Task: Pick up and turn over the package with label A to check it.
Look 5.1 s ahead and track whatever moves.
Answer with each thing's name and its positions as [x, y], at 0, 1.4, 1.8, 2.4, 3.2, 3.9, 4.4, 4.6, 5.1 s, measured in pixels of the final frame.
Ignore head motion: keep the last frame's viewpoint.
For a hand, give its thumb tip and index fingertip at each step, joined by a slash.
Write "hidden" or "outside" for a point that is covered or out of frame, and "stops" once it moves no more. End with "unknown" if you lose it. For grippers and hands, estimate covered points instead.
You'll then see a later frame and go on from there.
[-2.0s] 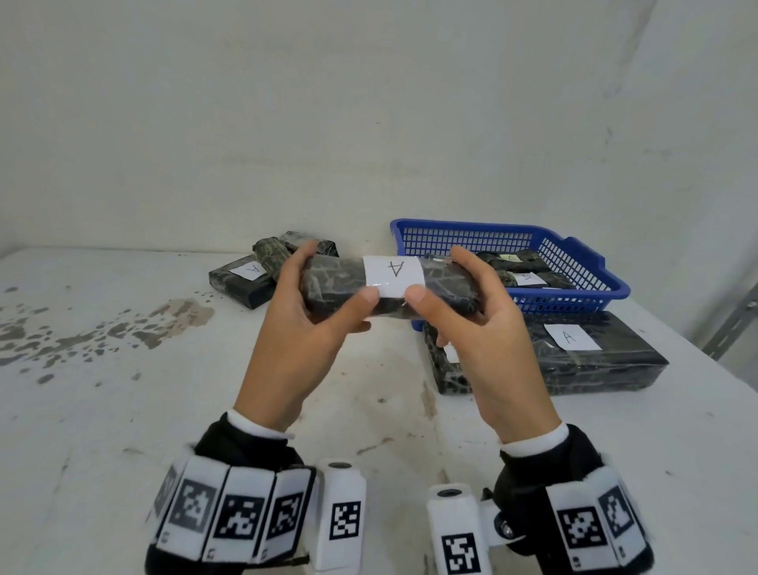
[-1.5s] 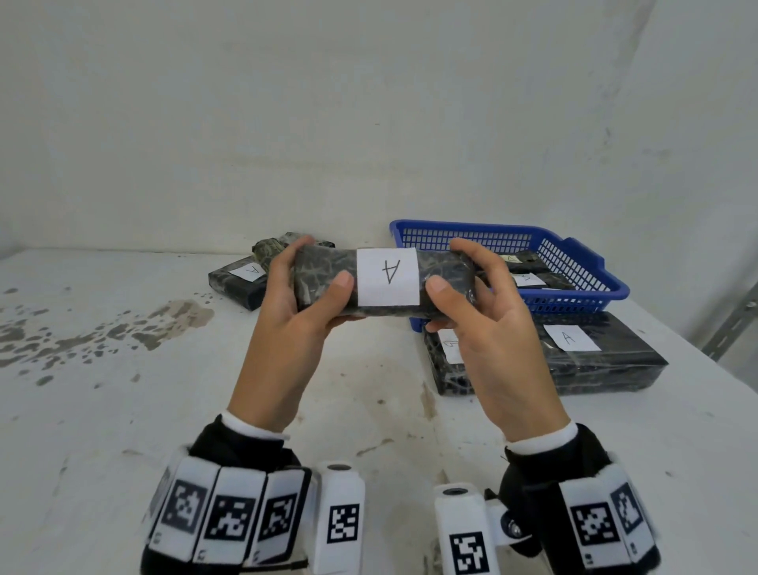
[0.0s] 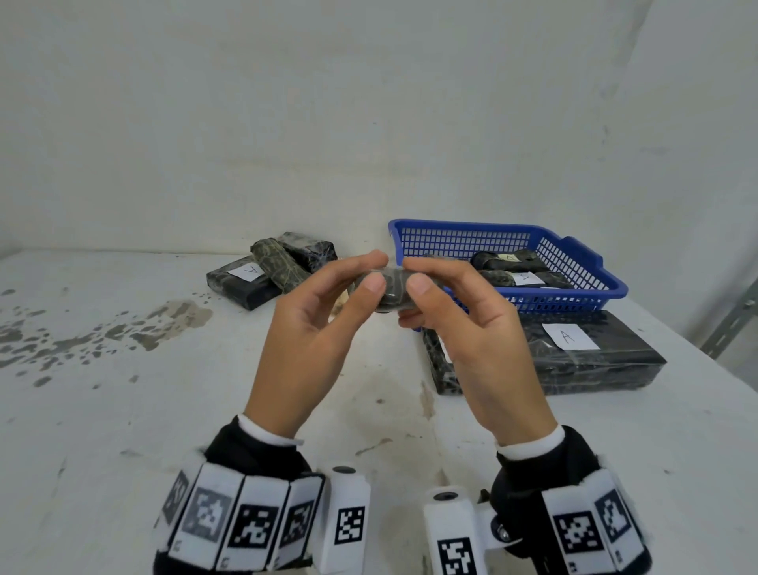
small black wrapped package labeled A: [391, 288] [390, 279] [392, 283] [399, 286] [393, 286] [383, 265] [383, 288] [389, 296] [384, 317]
left hand: [383, 281]/[390, 260] [377, 290]/[367, 241] [375, 283]/[372, 258] [382, 279]/[370, 244] [372, 284]/[376, 269] [373, 288]/[357, 248] [369, 281]/[371, 254] stops
right hand: [411, 290]/[404, 268] [405, 298]/[403, 260] [401, 281]/[407, 250] [414, 296]/[419, 247] [398, 290]/[399, 268] [397, 308]/[420, 241] [402, 297]/[406, 239] [404, 286]/[407, 241] [401, 287]/[406, 235]

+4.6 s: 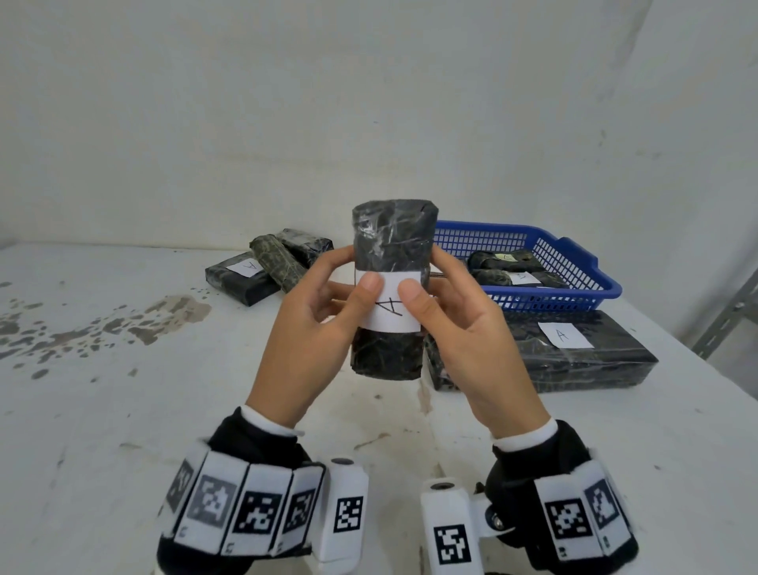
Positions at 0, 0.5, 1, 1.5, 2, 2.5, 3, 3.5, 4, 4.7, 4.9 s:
small black wrapped package labeled A: [391, 292] [386, 312] [391, 293] [393, 285] [451, 314] [624, 406] [616, 402] [623, 400] stops
left hand: [383, 271]/[380, 248] [376, 270]/[378, 250] [369, 261]/[387, 252] [405, 293]/[381, 231] [409, 318]/[386, 284] [360, 309]/[373, 316] [328, 338]/[334, 342] [314, 353]/[316, 363] [274, 333]/[281, 332] [268, 338]/[276, 335] [265, 336]/[271, 332]
right hand: [406, 282]/[408, 238] [403, 283]/[407, 233] [419, 280]/[403, 252] [438, 266]/[433, 253] [518, 294]/[505, 281] [667, 390]/[661, 396] [650, 380]/[657, 393] [649, 349]/[669, 351] [312, 290]/[319, 269] [298, 294]/[317, 274] [307, 255]/[316, 259]

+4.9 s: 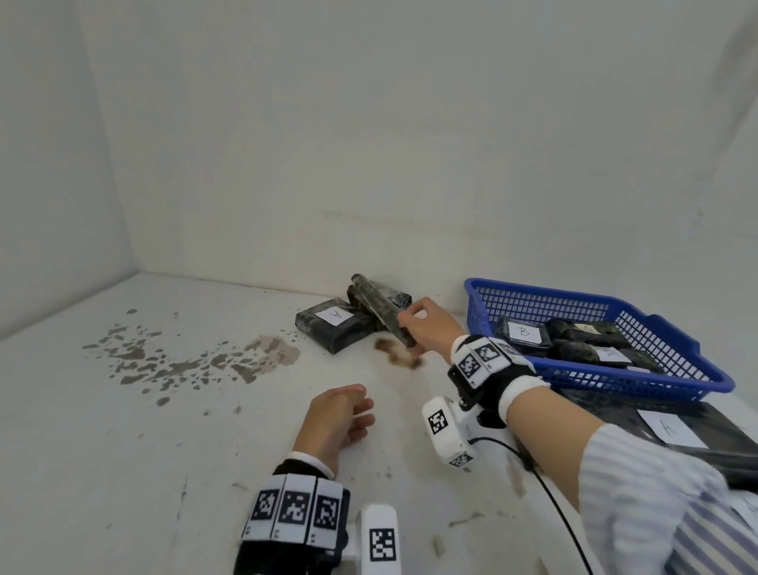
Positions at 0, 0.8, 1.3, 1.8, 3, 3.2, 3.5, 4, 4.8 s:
long olive-green wrapped package labeled A: [383, 309] [521, 350] [514, 358] [497, 353] [505, 363] [506, 365] [514, 370] [519, 356] [514, 361]
left hand: [360, 391]/[367, 388] [460, 330]/[458, 324] [463, 350]/[455, 324] [476, 355]/[441, 331] [462, 336]/[453, 343] [456, 327]/[454, 343] [473, 335]/[463, 345] [493, 345]/[454, 329] [489, 358]/[461, 315]
right hand: [397, 313]/[405, 317] [575, 362]/[579, 320] [562, 366]/[585, 322] [535, 359]/[553, 314] [555, 355]/[551, 338] [572, 350]/[553, 341] [556, 352]/[560, 354] [554, 363]/[566, 329] [553, 360]/[587, 313]

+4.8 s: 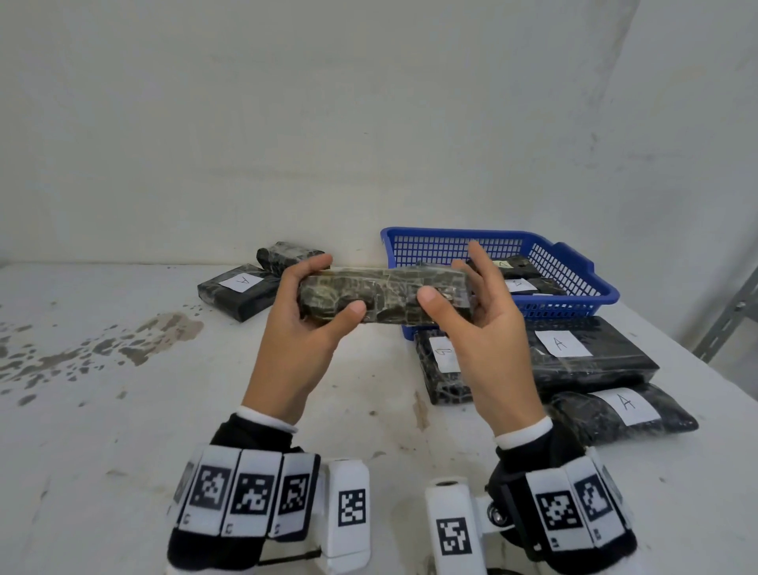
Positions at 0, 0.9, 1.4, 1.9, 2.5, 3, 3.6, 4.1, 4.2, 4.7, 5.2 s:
long olive-green wrapped package labeled A: [386, 295] [394, 300] [396, 299] [398, 299] [394, 308] [400, 298] [397, 306] [393, 307] [390, 306] [397, 312] [400, 292]
left hand: [362, 296]/[335, 256] [357, 287]/[336, 273] [368, 286]/[342, 274] [350, 279]/[348, 281] [359, 283]/[351, 287] [369, 287]/[357, 270] [379, 304]/[348, 279] [364, 286]/[343, 292] [346, 276]/[342, 292] [356, 279]/[353, 296] [379, 293]/[348, 269]
right hand: [426, 289]/[463, 237] [427, 291]/[451, 256] [407, 304]/[453, 259] [449, 279]/[449, 266] [431, 286]/[436, 288] [411, 301]/[464, 249] [413, 306]/[450, 264] [431, 293]/[440, 273] [443, 289]/[442, 272] [446, 283]/[452, 287] [438, 290]/[460, 247]

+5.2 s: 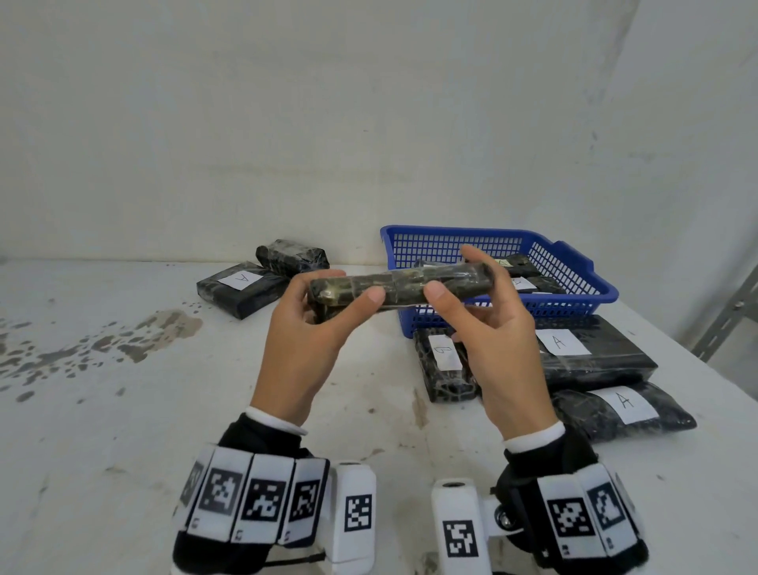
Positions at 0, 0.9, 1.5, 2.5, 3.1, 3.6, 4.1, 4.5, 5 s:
long olive-green wrapped package labeled A: [399, 289] [398, 303] [387, 299] [405, 313] [390, 299] [395, 298] [393, 300] [395, 298] [397, 295]
left hand: [378, 291]/[348, 267] [379, 299]/[347, 270] [351, 280]/[330, 246] [373, 292]/[357, 286] [362, 285]/[348, 274] [335, 274]/[346, 276] [362, 276]/[335, 268] [361, 281]/[343, 267] [345, 283]/[338, 252]
right hand: [437, 287]/[460, 245] [410, 305]/[447, 258] [438, 291]/[451, 254] [438, 289]/[458, 276] [435, 288]/[447, 262] [464, 275]/[449, 272] [431, 291]/[442, 269] [416, 300]/[448, 266] [448, 294]/[463, 254]

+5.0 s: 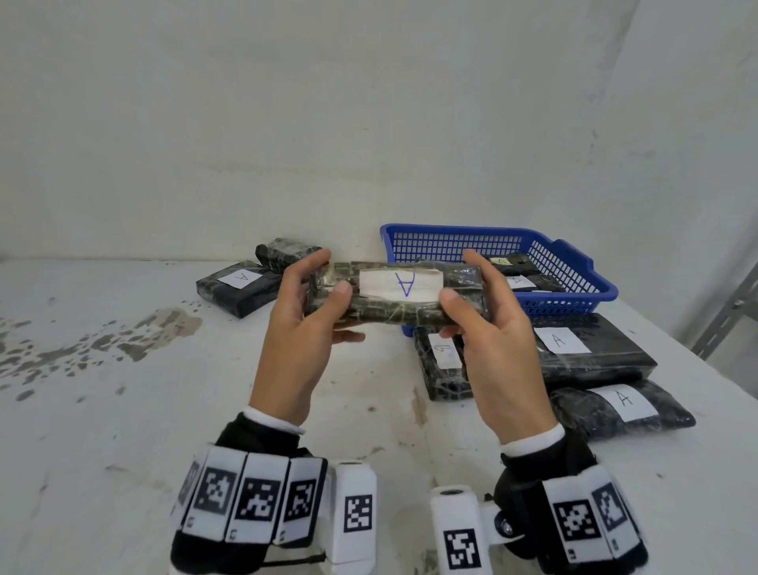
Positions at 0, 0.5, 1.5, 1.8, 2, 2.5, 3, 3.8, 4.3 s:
long olive-green wrapped package labeled A: [397, 293] [387, 313] [400, 280] [396, 284] [401, 286] [395, 276] [387, 280] [398, 308] [402, 303]
left hand: [345, 281]/[337, 250] [351, 281]/[322, 263] [388, 286]/[383, 235] [374, 275]/[392, 240] [379, 279]/[398, 251] [393, 302]/[376, 256] [374, 289]/[375, 263] [381, 285]/[387, 272] [384, 284]/[383, 259]
right hand: [448, 292]/[463, 252] [417, 308]/[431, 301] [421, 298]/[422, 254] [421, 283]/[410, 262] [419, 287]/[411, 267] [408, 311]/[416, 264] [401, 324]/[414, 257] [408, 309]/[405, 266] [422, 302]/[419, 257]

